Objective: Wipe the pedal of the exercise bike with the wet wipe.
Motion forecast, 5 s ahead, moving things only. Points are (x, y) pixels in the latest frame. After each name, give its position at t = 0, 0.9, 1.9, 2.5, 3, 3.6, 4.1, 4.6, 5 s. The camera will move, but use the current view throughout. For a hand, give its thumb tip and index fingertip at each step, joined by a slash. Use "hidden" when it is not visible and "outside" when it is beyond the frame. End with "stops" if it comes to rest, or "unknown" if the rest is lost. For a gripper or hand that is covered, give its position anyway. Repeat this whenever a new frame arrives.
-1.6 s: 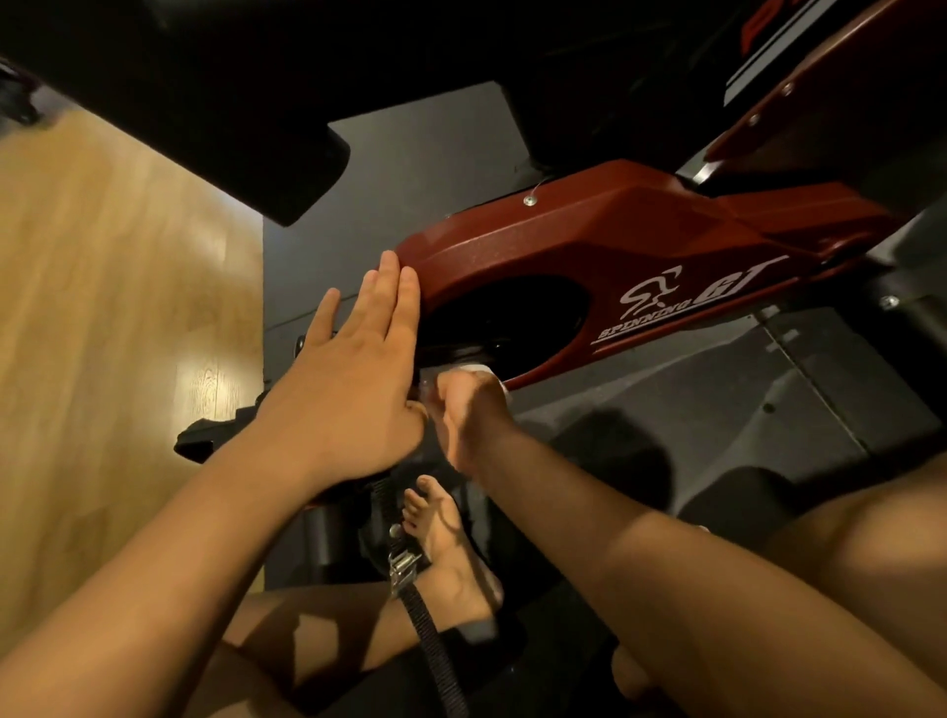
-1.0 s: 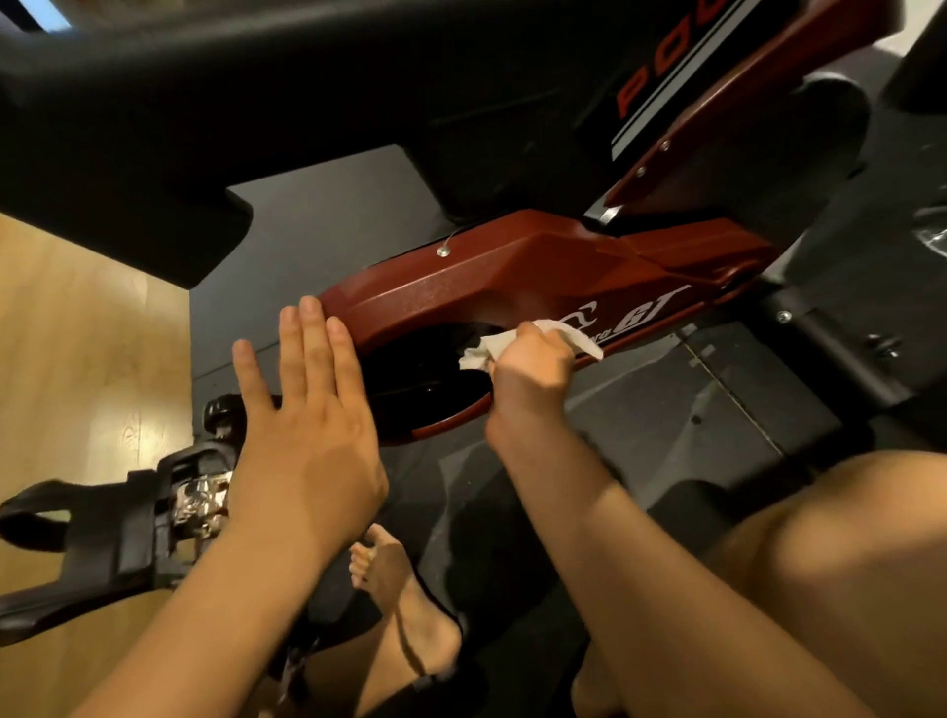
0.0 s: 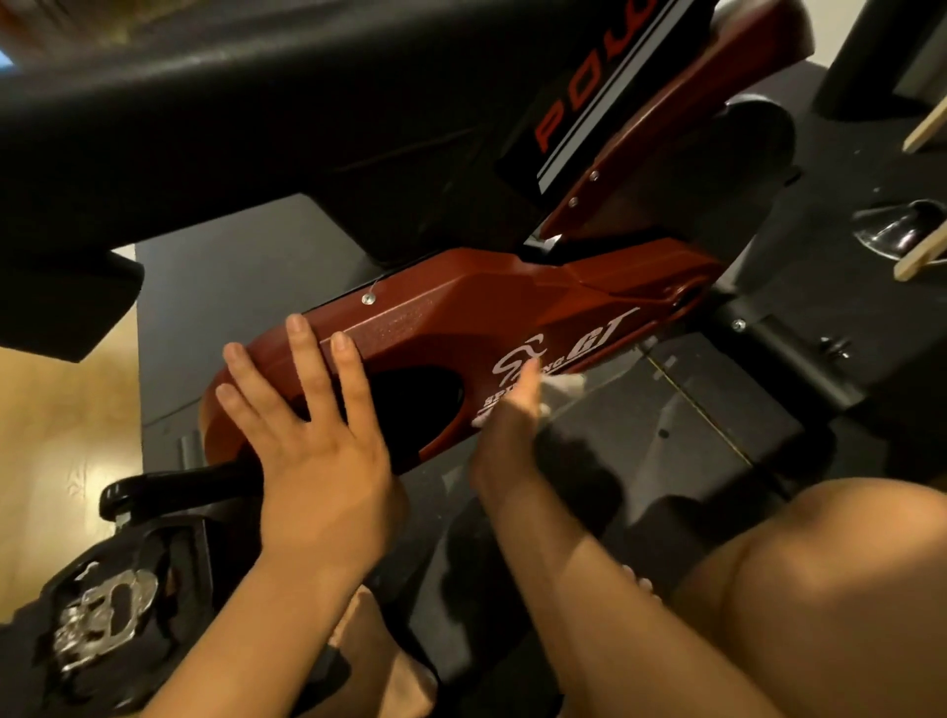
white wet wipe: (545, 391) (671, 325) (466, 448) hidden hidden (543, 318) (170, 419) outside outside
black bike pedal with toe strap: (118, 611) (118, 611) (118, 611) (118, 611) (145, 599) (183, 583) (32, 649) outside outside
left hand: (372, 462)/(323, 333) (409, 454)/(389, 313) (420, 448)/(386, 316) (421, 434)/(387, 317) unknown
right hand: (514, 354)/(516, 364) (689, 289)/(643, 285) (512, 407)/(459, 415) (532, 394)/(493, 391) unknown

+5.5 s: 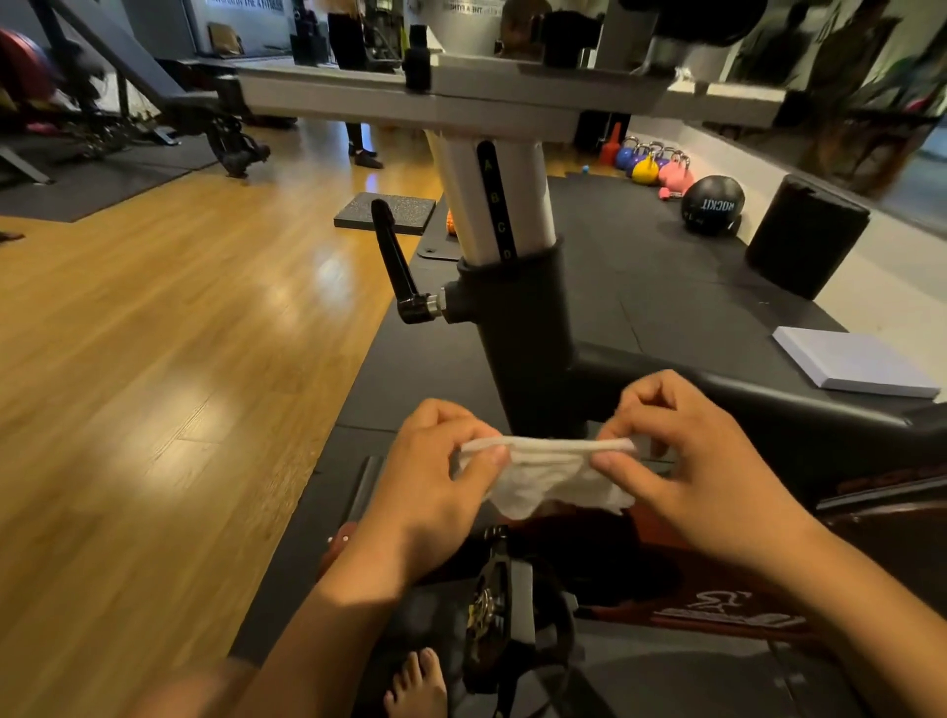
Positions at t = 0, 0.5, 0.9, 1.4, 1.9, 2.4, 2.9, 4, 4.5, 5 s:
white wet wipe: (550, 472) (492, 327) (526, 325) (472, 212) (475, 202) (530, 246) (536, 236) (512, 241) (501, 320) (521, 400)
left hand: (503, 442)/(511, 455) (476, 297)/(465, 306) (478, 289)/(436, 297) (444, 180)/(443, 156) (449, 228)/(456, 208) (476, 335)/(456, 260) (501, 344)/(482, 258) (490, 254)/(494, 253) (493, 359)/(496, 346) (505, 410)/(513, 408)
right hand: (594, 463)/(594, 460) (517, 320)/(513, 312) (570, 313)/(597, 314) (496, 187)/(476, 148) (503, 234)/(482, 224) (524, 320)/(503, 270) (538, 306)/(506, 275) (541, 278)/(525, 258) (531, 344)/(522, 332) (549, 421)/(537, 410)

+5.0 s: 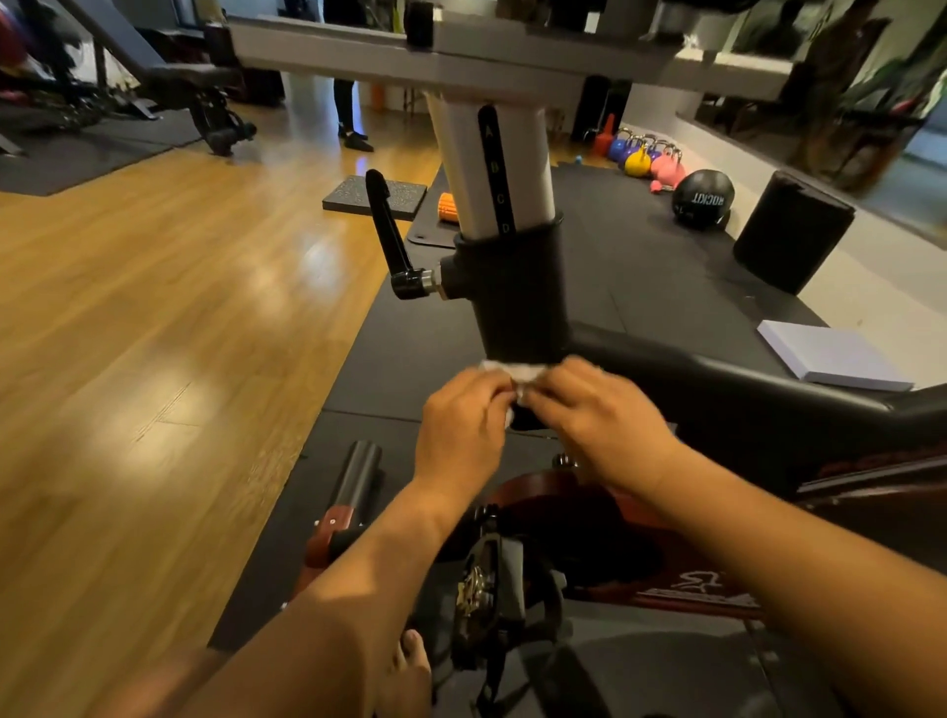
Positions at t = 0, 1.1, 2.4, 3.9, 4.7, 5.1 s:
white wet wipe: (515, 379) (519, 394) (517, 311) (771, 525) outside (877, 688)
left hand: (498, 389)/(507, 387) (515, 389)/(513, 388) (494, 318)/(500, 303) (740, 517)/(751, 529) outside/(897, 707) (886, 692)/(906, 675)
right hand: (543, 399)/(530, 388) (567, 361)/(566, 368) (559, 309)/(561, 317) (807, 512)/(805, 495) outside (884, 697)/(892, 687)

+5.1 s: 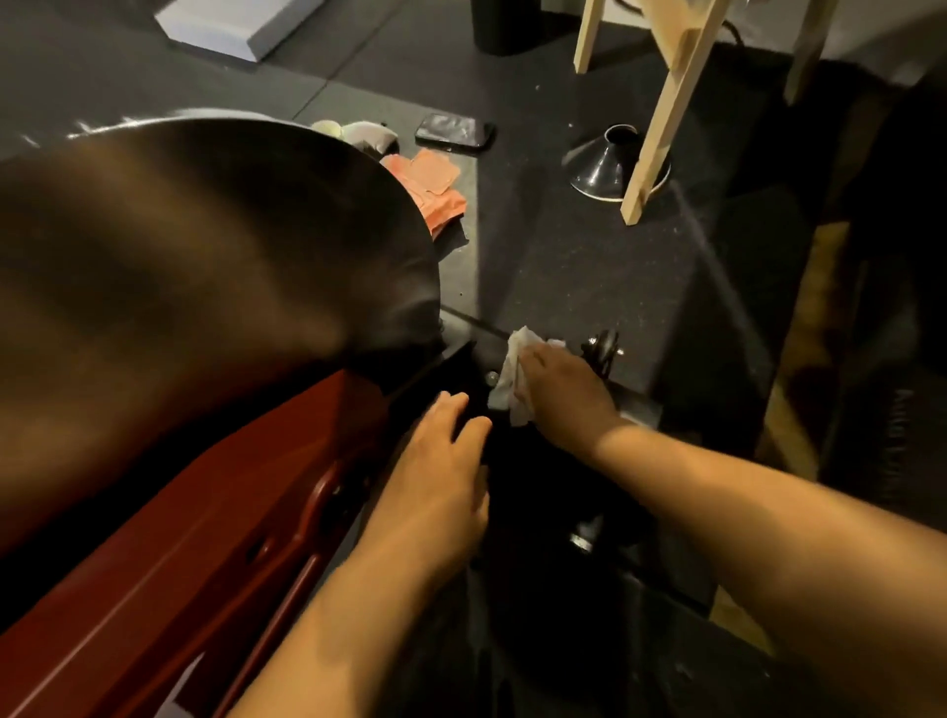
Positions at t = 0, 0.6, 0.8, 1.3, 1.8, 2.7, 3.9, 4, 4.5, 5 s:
white wet wipe: (516, 373) (524, 364) (445, 324) (453, 327) (467, 334) (526, 372) (589, 439) (607, 436) (465, 338) (495, 366)
left hand: (489, 458)/(492, 395) (422, 427)/(440, 357) (434, 423)/(457, 351) (450, 448)/(477, 325) (450, 447)/(476, 329) (436, 439)/(479, 351) (417, 437)/(461, 336) (411, 439)/(459, 334) (406, 436)/(460, 347) (415, 441)/(462, 352)
right hand: (524, 381)/(524, 352) (536, 369)/(534, 333) (440, 316)/(440, 297) (457, 360)/(457, 309) (448, 304)/(460, 350) (530, 397)/(534, 349) (606, 420)/(591, 371) (617, 443)/(635, 391) (450, 324)/(480, 308) (500, 391)/(515, 345)

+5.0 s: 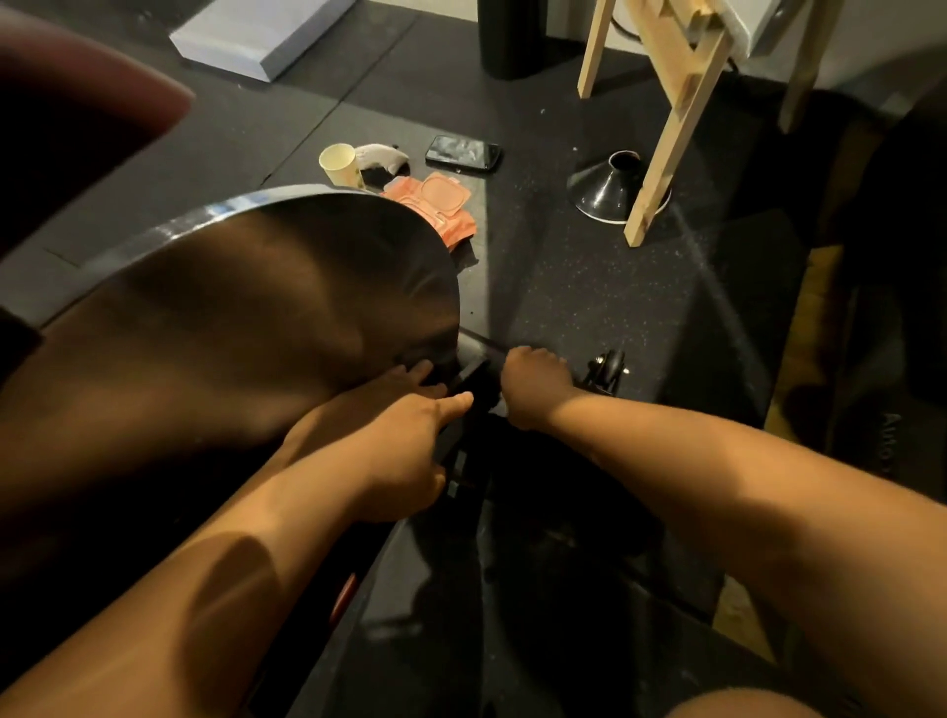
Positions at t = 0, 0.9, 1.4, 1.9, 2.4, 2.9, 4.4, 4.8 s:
white wet wipe: (509, 384) (557, 430) (650, 433) (588, 420) (540, 397) (569, 419) (502, 380) (486, 354)
left hand: (445, 460)/(485, 376) (449, 467)/(490, 380) (444, 475)/(486, 387) (435, 474)/(483, 393) (431, 476)/(474, 402) (435, 467)/(482, 392) (440, 473)/(485, 402) (448, 475)/(488, 388)
right hand: (513, 407)/(527, 363) (550, 436)/(564, 356) (636, 462)/(646, 419) (587, 427)/(612, 389) (567, 392)/(559, 344) (557, 425)/(565, 379) (482, 372)/(505, 366) (478, 403)/(493, 362)

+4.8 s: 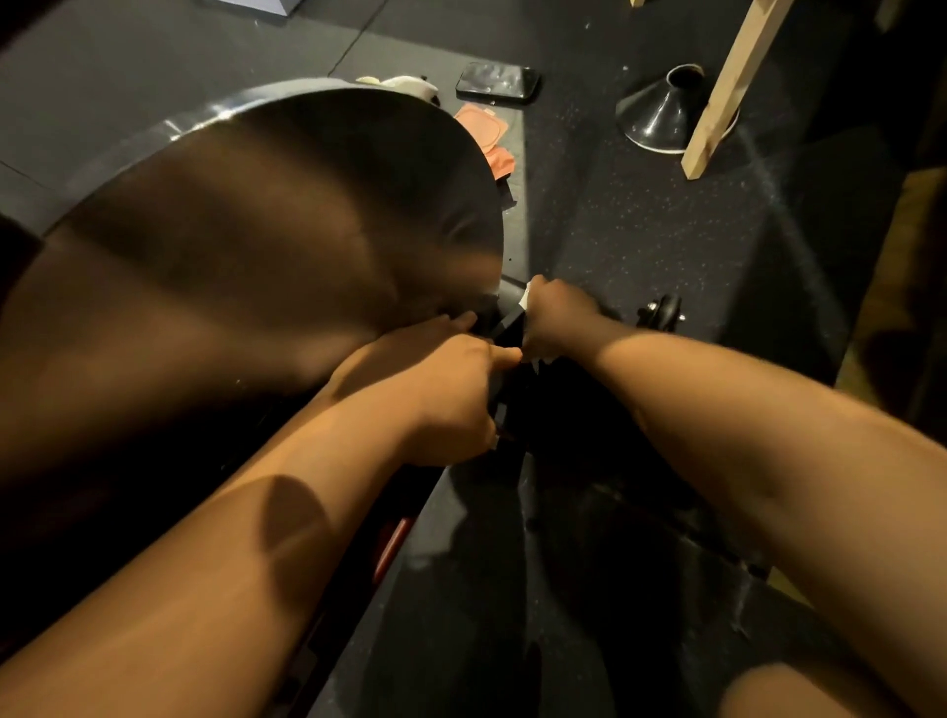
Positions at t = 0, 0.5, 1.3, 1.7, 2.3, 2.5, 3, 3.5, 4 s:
white wet wipe: (527, 302) (527, 298) (551, 309) (615, 355) (666, 386) (587, 352) (580, 347) (532, 311) (571, 335)
left hand: (496, 425)/(536, 334) (495, 419)/(537, 334) (494, 408)/(540, 346) (489, 416)/(522, 365) (494, 421)/(534, 356) (492, 432)/(524, 367) (488, 410)/(532, 359) (486, 408)/(531, 357) (492, 418)/(531, 377)
right hand: (518, 354)/(534, 310) (528, 314)/(542, 294) (533, 351)/(557, 301) (637, 389)/(635, 323) (693, 403)/(684, 347) (608, 374)/(608, 322) (575, 386)/(570, 290) (521, 270)/(522, 292) (564, 317)/(563, 303)

